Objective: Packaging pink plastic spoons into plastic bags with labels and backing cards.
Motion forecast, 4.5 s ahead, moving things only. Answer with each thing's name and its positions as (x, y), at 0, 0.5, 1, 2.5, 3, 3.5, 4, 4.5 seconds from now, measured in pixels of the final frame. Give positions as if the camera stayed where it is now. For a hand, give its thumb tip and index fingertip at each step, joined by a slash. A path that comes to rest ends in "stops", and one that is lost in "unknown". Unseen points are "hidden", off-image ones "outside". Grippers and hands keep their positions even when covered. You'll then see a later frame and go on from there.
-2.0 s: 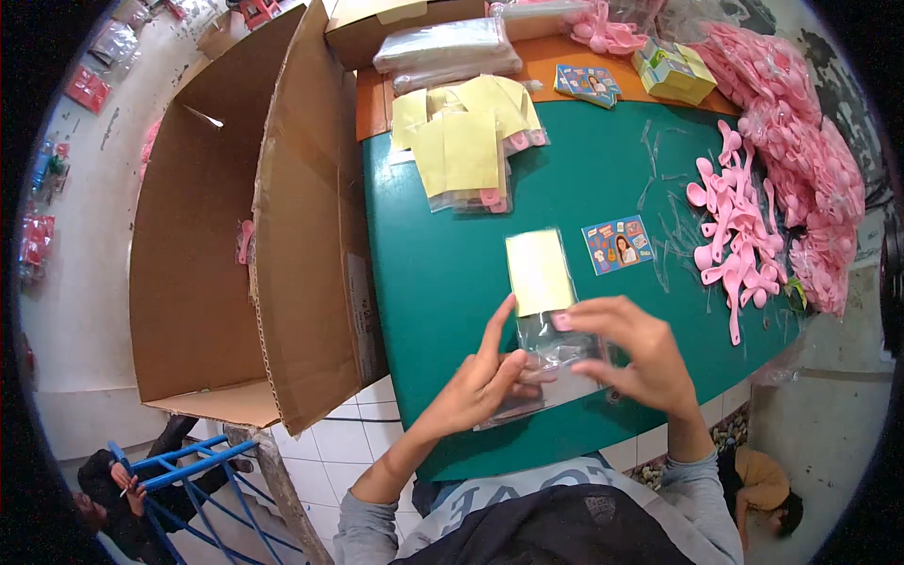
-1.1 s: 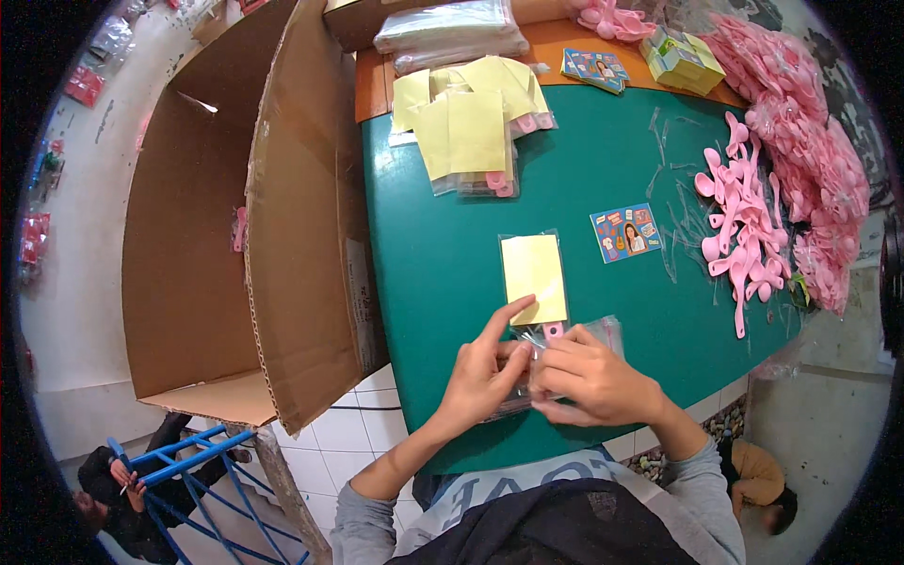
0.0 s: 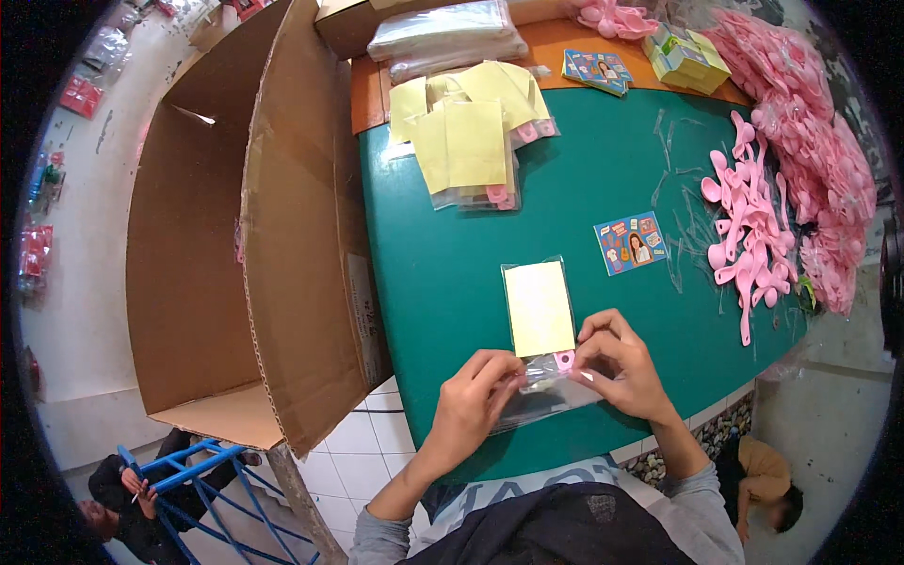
bagged pink spoon with yellow-backed card: (540, 315) (538, 316) (536, 313) (542, 193) stops
pink plastic spoon: hidden hidden hidden (776, 177) (623, 303) (620, 316) (613, 332) (609, 327)
clear plastic bag: hidden hidden hidden (571, 370) (573, 346) (569, 343) (578, 367) (588, 372)
left hand: (520, 376)/(517, 363) (527, 371)/(519, 368) (522, 368)/(518, 350) (574, 348)/(574, 335) (568, 328)/(559, 306) (561, 318)/(549, 292) (581, 342)/(590, 340) (572, 343)/(581, 332)
right hand: (575, 373)/(579, 361) (572, 350)/(584, 346) (568, 349)/(582, 345) (786, 179)/(784, 166) (644, 325)/(629, 287) (651, 307)/(642, 293) (620, 334)/(626, 298) (651, 259)/(640, 199)

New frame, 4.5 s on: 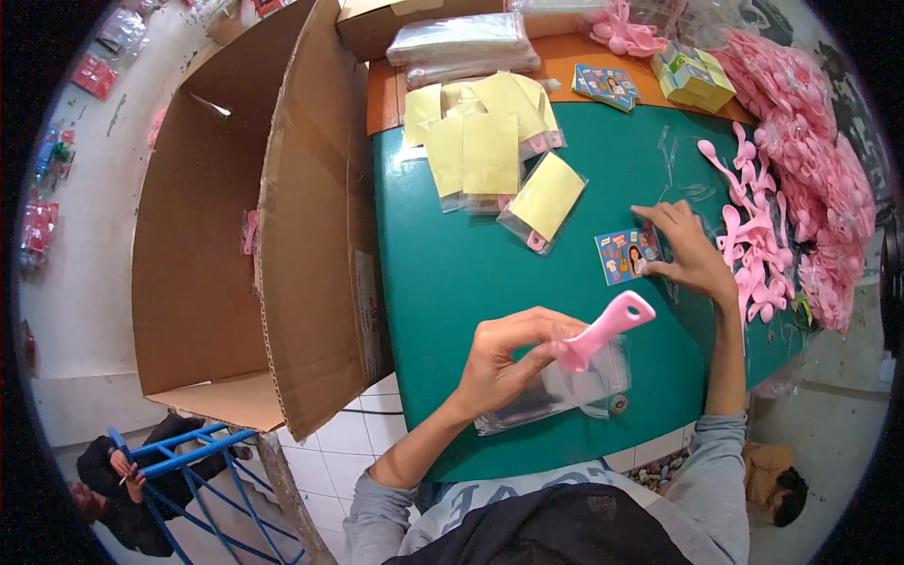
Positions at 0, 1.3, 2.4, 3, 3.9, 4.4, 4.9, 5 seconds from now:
blue picture card with yellow back: (629, 254) (648, 264) (576, 364) (594, 322) (559, 315) (549, 311) (558, 317) (557, 319)
pink plastic spoon: (603, 331) (552, 316) (562, 379) (589, 332) (571, 360) (564, 360) (582, 365) (582, 367)
clear plastic bag: (582, 373) (573, 323) (578, 370) (608, 335) (559, 329) (550, 328) (562, 329) (560, 329)
left hand: (567, 344)/(577, 334) (550, 299)/(570, 297) (549, 370)/(559, 332) (535, 358)/(522, 290) (532, 384)/(537, 330) (521, 377)/(545, 362) (544, 394)/(545, 377) (542, 389)/(535, 375)
right hand: (648, 270)/(639, 211) (693, 260)/(699, 227) (609, 349)/(610, 335) (615, 341)/(617, 321) (544, 424)/(550, 414) (689, 264)/(708, 233) (593, 381)/(598, 371) (589, 379)/(596, 372)

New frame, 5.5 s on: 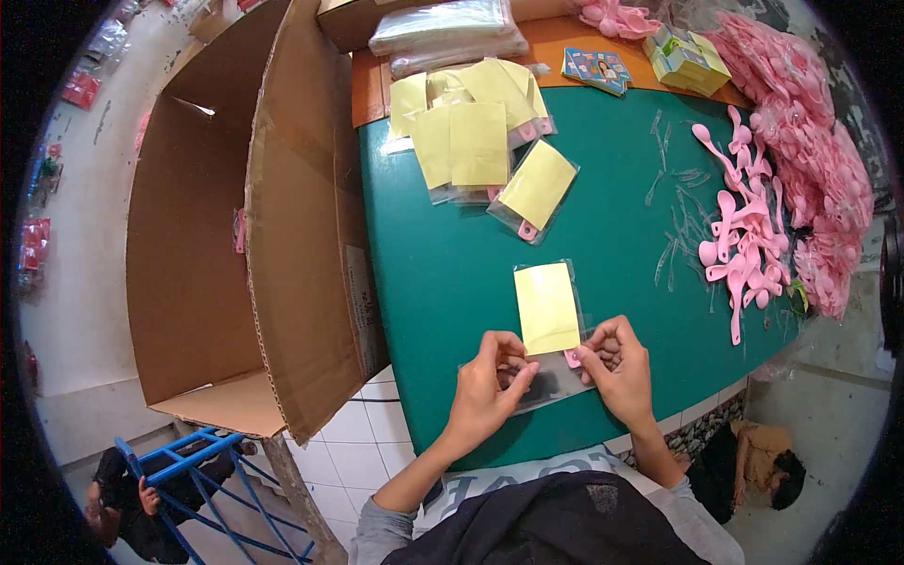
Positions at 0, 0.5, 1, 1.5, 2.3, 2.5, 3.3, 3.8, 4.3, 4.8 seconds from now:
pile of bagged spoons with yellow cards: (468, 127) (468, 127) (468, 127) (458, 132) (457, 60) (205, 46) hidden hidden hidden hidden
blue picture card with yellow back: (547, 308) (541, 310) (542, 271) (474, 102) hidden hidden hidden hidden hidden hidden
pink plastic spoon: (572, 356) (563, 357) (553, 330) (503, 141) hidden hidden hidden hidden hidden hidden
clear plastic bag: (549, 315) (544, 317) (542, 280) (477, 110) hidden hidden hidden hidden hidden hidden
heap of loose pink spoons: (746, 223) (746, 223) (746, 223) (746, 223) (746, 223) (746, 223) (749, 217) (748, 224) (725, 222) (732, 174)
left hand: (533, 360)/(520, 350) (525, 365)/(518, 317) (520, 339)/(512, 272) (410, 98)/(369, 94) outside unknown
right hand: (578, 344)/(590, 342) (601, 341)/(601, 309) (637, 350)/(638, 338) (490, 207)/(558, 129) (443, 22)/outside (187, 30)/outside (701, 99)/(709, 96) (686, 166)/(681, 151) (701, 264)/(730, 222) (635, 224)/(634, 199)

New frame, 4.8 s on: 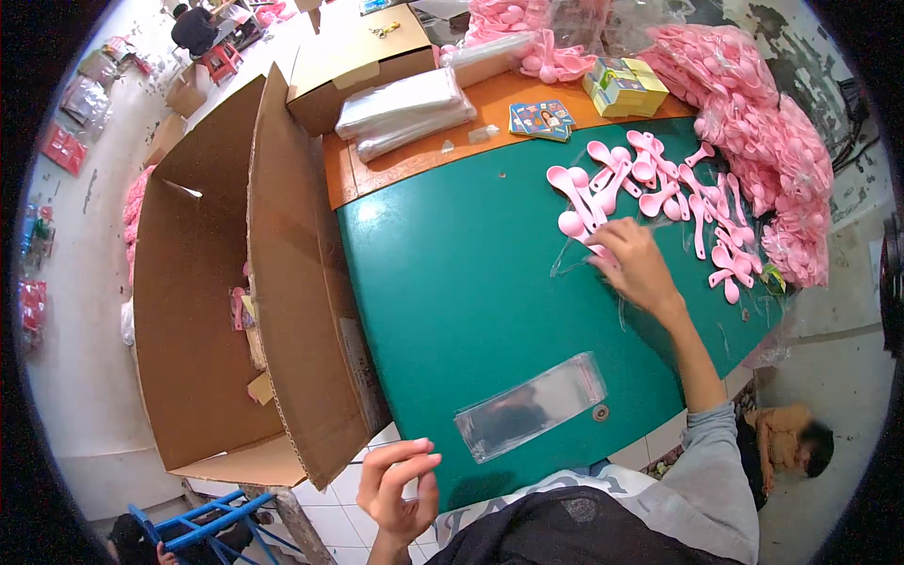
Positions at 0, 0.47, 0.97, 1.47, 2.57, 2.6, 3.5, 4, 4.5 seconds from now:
pink plastic spoon: hidden hidden hidden hidden (608, 349) (609, 349) (530, 190) (489, 226) (456, 270)
clear plastic bag: hidden hidden hidden hidden (547, 375) (547, 369) (496, 236) (484, 224) (471, 229)
left hand: (428, 462)/(430, 452) (411, 450)/(413, 444) (417, 448)/(420, 443) (465, 432)/(460, 413) (523, 356)/(518, 351) (520, 354)/(513, 350) (494, 234)/(480, 201) (476, 209)/(499, 220) (450, 206)/(477, 215)
right hand: (594, 258)/(589, 236) (637, 312)/(626, 285) (747, 167)/(739, 156) (707, 172)/(706, 163) (627, 326)/(629, 311) (627, 326)/(630, 311) (564, 141)/(567, 124) (515, 175)/(521, 170) (560, 100)/(572, 93)

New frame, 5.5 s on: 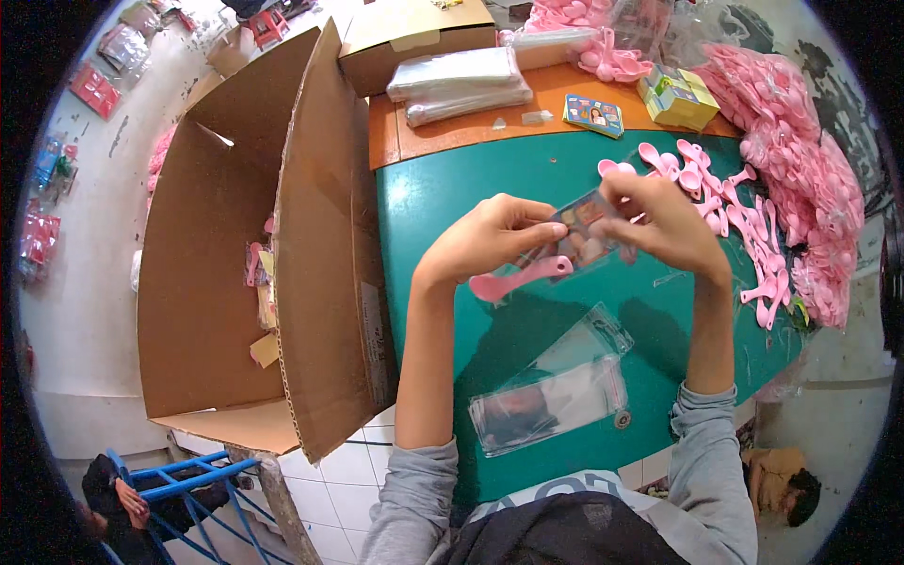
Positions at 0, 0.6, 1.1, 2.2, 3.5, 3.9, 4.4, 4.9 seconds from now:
pink plastic spoon: (520, 277) (550, 246) (558, 266) (561, 301) (552, 309) (550, 310) (480, 212) (480, 212)
clear plastic bag: (554, 254) (557, 231) (545, 249) (543, 276) (525, 278) (523, 277) (460, 188) (460, 188)
blue picture card with yellow back: (582, 230) (553, 218) (533, 221) (540, 257) (523, 268) (521, 269) (456, 180) (456, 180)
left hand: (560, 232)/(559, 237) (516, 246)/(525, 194) (511, 271)/(506, 251) (528, 312)/(545, 305) (520, 311)/(507, 304) (519, 314)/(506, 288) (533, 262)/(518, 238) (574, 339)/(576, 323)
right hand: (601, 212)/(610, 204) (592, 219)/(609, 219) (562, 281)/(555, 250) (748, 246)/(752, 238) (558, 299)/(569, 294) (554, 303)/(552, 271) (633, 206)/(637, 189) (651, 224)/(658, 215)

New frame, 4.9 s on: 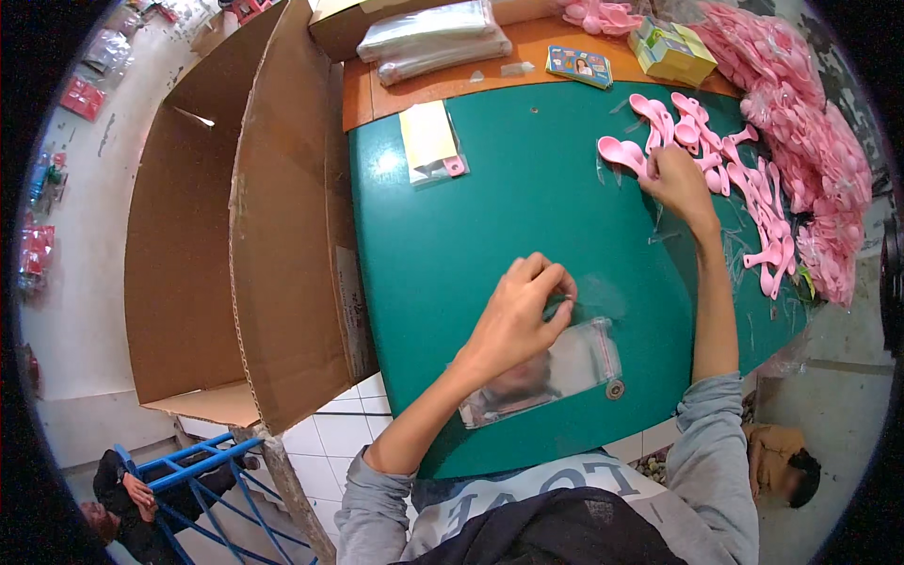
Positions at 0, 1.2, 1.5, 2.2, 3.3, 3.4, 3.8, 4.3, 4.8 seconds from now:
pink plastic spoon: (623, 155) (559, 229) (550, 226) (473, 281) (499, 282) (502, 278) (494, 269) (506, 298) (519, 302)
clear plastic bag: (576, 308) (530, 286) (526, 280) (489, 255) (530, 250) (533, 245) (523, 239) (538, 274) (541, 282)
blue picture card with yellow back: (579, 65) (579, 65) (579, 65) (579, 65) (591, 190) (596, 203) (595, 206) (577, 248) (552, 273)
left hand: (561, 300)/(562, 283) (548, 247)/(546, 218) (530, 234)/(555, 243) (501, 230)/(539, 223) (529, 219)/(550, 230) (538, 218)/(556, 232) (525, 209)/(543, 220) (547, 247)/(557, 255) (542, 265)/(544, 235)
right hand: (646, 180)/(653, 171) (577, 193)/(602, 157) (569, 187)/(601, 159) (592, 290)/(536, 258) (623, 172)/(623, 160) (626, 181)/(626, 168) (624, 196)/(626, 180) (596, 236)/(605, 219) (578, 264)/(584, 248)

